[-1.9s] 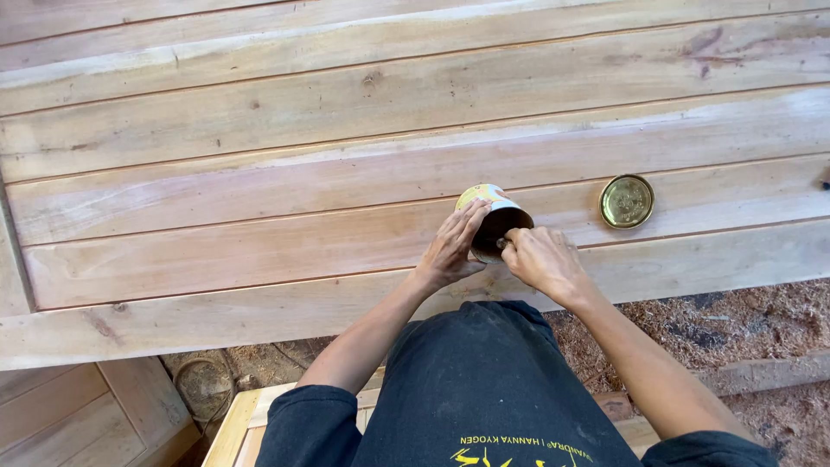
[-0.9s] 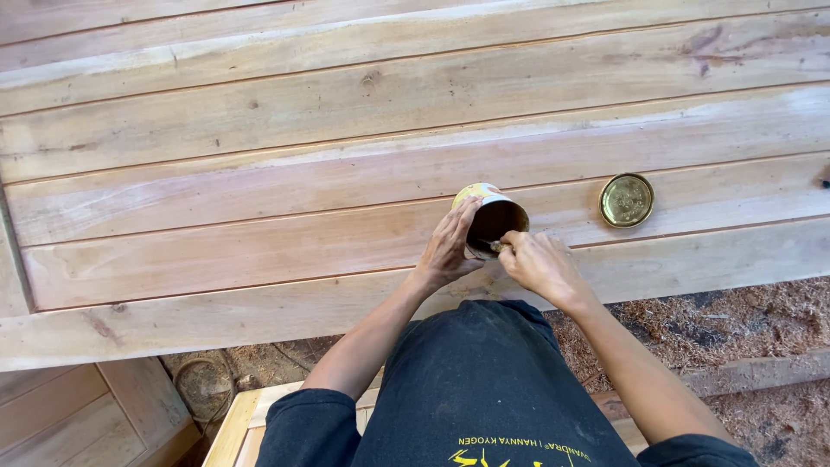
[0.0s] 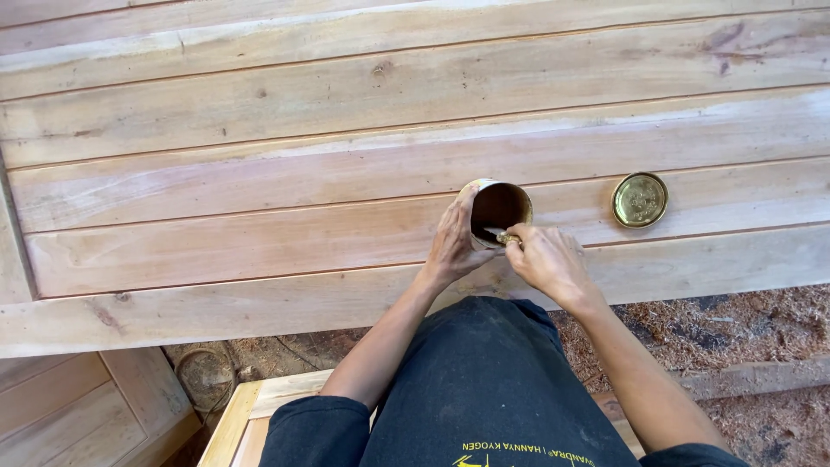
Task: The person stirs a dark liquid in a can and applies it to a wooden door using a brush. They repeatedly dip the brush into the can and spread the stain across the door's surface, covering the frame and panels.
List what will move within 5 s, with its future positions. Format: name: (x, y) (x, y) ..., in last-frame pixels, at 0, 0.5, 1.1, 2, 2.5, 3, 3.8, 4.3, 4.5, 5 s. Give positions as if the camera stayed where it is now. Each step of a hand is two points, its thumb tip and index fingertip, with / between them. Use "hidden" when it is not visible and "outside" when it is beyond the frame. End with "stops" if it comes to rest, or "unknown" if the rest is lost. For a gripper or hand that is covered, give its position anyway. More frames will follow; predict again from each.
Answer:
yellow and white tin can: (497, 213) (496, 209) (455, 190) (408, 168) (388, 161) (389, 163) (391, 161) (395, 167) (396, 167) (378, 183)
putty knife with wooden handle: (507, 237) (509, 207) (469, 185) (431, 181) (392, 174) (397, 156) (396, 168) (404, 175) (406, 184) (434, 193)
left hand: (495, 250)/(476, 187) (495, 240)/(478, 178) (469, 221)/(423, 173) (422, 199)/(381, 146) (402, 193)/(360, 139) (403, 193)/(361, 139) (408, 195)/(364, 138) (410, 198)/(382, 145) (409, 198)/(383, 144) (406, 204)/(344, 159)
right hand: (514, 243)/(510, 238) (536, 209)/(524, 209) (484, 196)/(490, 191) (437, 193)/(434, 178) (399, 176)/(405, 176) (416, 167)/(417, 163) (408, 172)/(423, 173) (408, 170)/(428, 173) (415, 181)/(432, 181) (451, 185)/(439, 189)

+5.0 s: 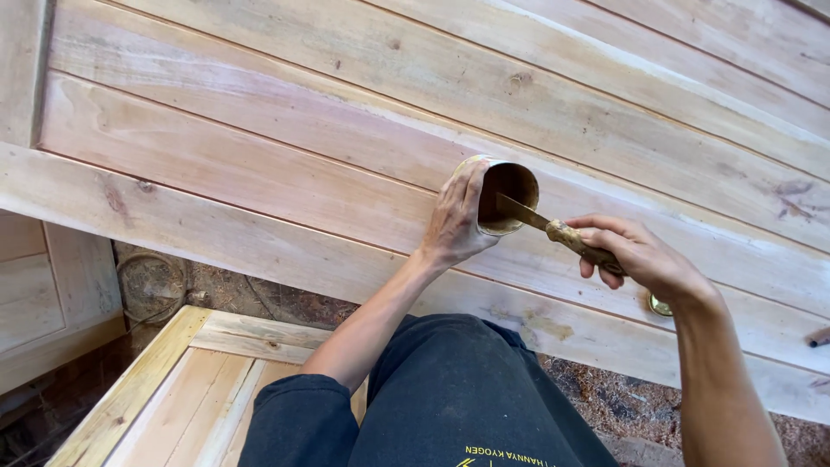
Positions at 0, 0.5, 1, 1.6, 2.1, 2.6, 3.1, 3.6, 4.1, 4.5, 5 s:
yellow and white tin can: (501, 196) (476, 229) (457, 218) (458, 219) (456, 218) (456, 221) (459, 220) (461, 221) (464, 224) (459, 221) (449, 213)
putty knife with wooden handle: (558, 231) (500, 249) (473, 240) (464, 251) (464, 239) (463, 252) (479, 228) (481, 234) (471, 249) (480, 239) (481, 227)
left hand: (510, 224)/(487, 161) (470, 255)/(485, 203) (453, 242)/(464, 198) (455, 243)/(467, 207) (451, 242)/(458, 200) (453, 246)/(458, 203) (456, 243)/(460, 193) (460, 246)/(462, 198) (468, 245)/(461, 203) (471, 246)/(447, 195) (458, 248)/(435, 182)
right hand: (586, 234)/(561, 228) (504, 274)/(515, 265) (481, 256)/(482, 248) (478, 258)/(483, 264) (470, 250)/(474, 251) (473, 258)/(472, 262) (490, 249)/(492, 229) (489, 246)/(498, 250) (483, 256)/(492, 280) (492, 249)/(488, 265) (490, 245)/(492, 234)

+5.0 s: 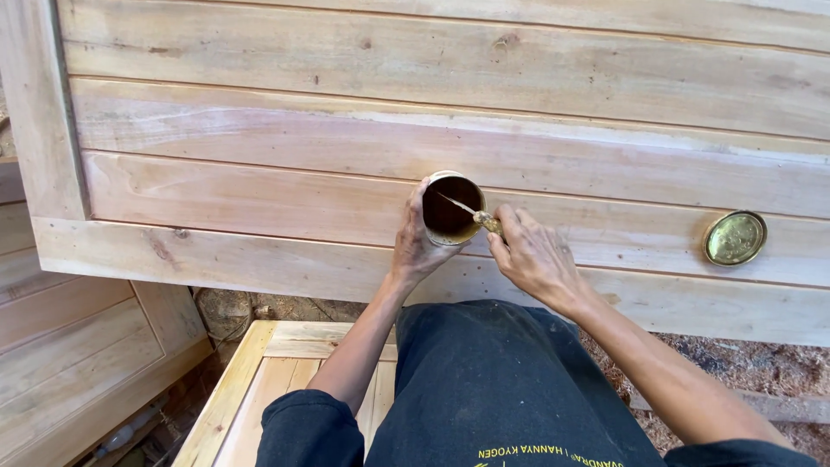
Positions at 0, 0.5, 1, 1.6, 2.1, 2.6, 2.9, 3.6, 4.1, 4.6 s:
yellow and white tin can: (451, 208) (452, 209) (453, 211) (450, 208) (453, 209) (455, 207) (479, 216) (495, 222) (481, 216) (484, 218)
putty knife with wooden handle: (482, 218) (482, 225) (481, 224) (490, 224) (474, 221) (476, 213) (490, 228) (510, 242) (540, 248) (498, 266)
left hand: (469, 240)/(428, 181) (468, 242)/(428, 183) (471, 243)/(430, 183) (472, 242)/(421, 184) (479, 237)/(423, 185) (478, 232)/(430, 189) (487, 247)/(469, 202) (488, 248)/(483, 204) (460, 255)/(454, 197) (476, 255)/(470, 187)
right hand: (494, 236)/(497, 222) (493, 243)/(496, 230) (494, 243)/(495, 229) (502, 246)/(502, 228) (499, 239)/(495, 228) (490, 231)/(489, 224) (505, 237)/(511, 235) (524, 250)/(527, 254) (568, 252)/(554, 242) (513, 313)/(505, 275)

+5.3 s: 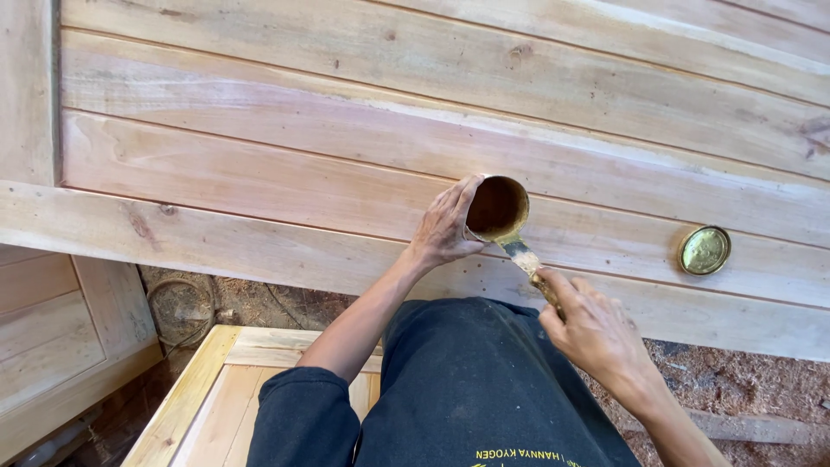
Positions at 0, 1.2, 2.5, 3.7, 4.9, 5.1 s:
yellow and white tin can: (494, 208) (476, 224) (256, 357) (98, 326) outside outside
putty knife with wooden handle: (530, 266) (508, 278) (324, 366) (132, 372) (106, 269) (116, 259)
left hand: (481, 243)/(483, 177) (475, 258)/(460, 189) (298, 368)/(202, 348) (134, 348)/(46, 306) (12, 270)/outside (18, 269)/outside
right hand: (547, 308)/(537, 278) (518, 315)/(509, 272) (353, 389)/(330, 358) (147, 403)/(147, 365) (99, 299)/(113, 267) (107, 291)/(121, 257)

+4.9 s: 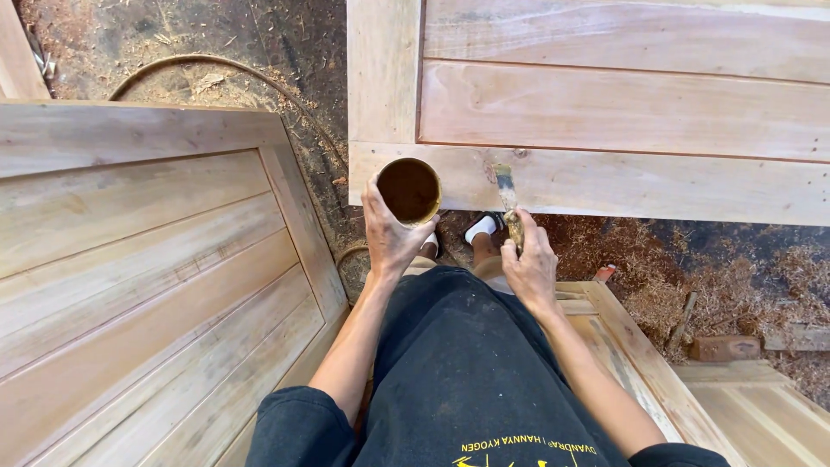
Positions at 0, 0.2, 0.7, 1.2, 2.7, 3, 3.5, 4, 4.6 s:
yellow and white tin can: (407, 191) (407, 191) (405, 196) (404, 199) (405, 196) (405, 197) (404, 198) (350, 221) (327, 252)
putty knife with wooden handle: (511, 210) (522, 199) (520, 192) (531, 189) (522, 184) (524, 192) (513, 185) (518, 189) (519, 200)
left hand: (437, 219)/(377, 172) (437, 219)/(377, 174) (434, 225)/(376, 178) (440, 228)/(378, 172) (438, 223)/(380, 171) (436, 224)/(379, 171) (435, 225)/(379, 172) (384, 238)/(306, 206) (358, 261)/(284, 245)
right hand: (511, 239)/(516, 208) (518, 230)/(526, 197) (514, 226)/(522, 190) (527, 221)/(533, 187) (515, 227)/(519, 192) (522, 232)/(525, 194) (491, 219)/(503, 192) (520, 222)/(523, 193) (527, 223)/(527, 196)

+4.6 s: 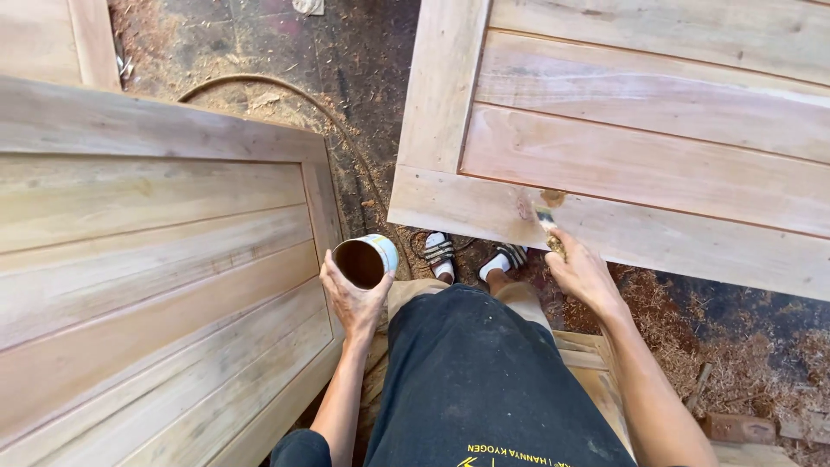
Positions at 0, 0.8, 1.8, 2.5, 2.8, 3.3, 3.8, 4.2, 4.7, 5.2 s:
yellow and white tin can: (364, 261) (353, 236) (311, 190) (315, 189) (311, 193) (306, 193) (308, 187) (309, 186) (344, 182) (401, 190)
putty knife with wooden handle: (551, 233) (449, 199) (432, 195) (420, 190) (415, 191) (402, 188) (399, 185) (395, 183) (412, 198) (403, 211)
left hand: (392, 273)/(327, 248) (385, 257)/(310, 225) (330, 225)/(285, 156) (330, 225)/(294, 153) (326, 229)/(289, 157) (321, 229)/(284, 159) (325, 223)/(288, 152) (323, 222)/(288, 149) (359, 214)/(331, 143) (401, 224)/(391, 153)
right hand: (557, 256)/(558, 232) (451, 221)/(453, 194) (425, 223)/(432, 195) (408, 219)/(419, 189) (406, 220)/(417, 190) (390, 216)/(403, 185) (385, 213)/(397, 182) (386, 211)/(398, 182) (394, 225)/(409, 197) (406, 233)/(419, 220)

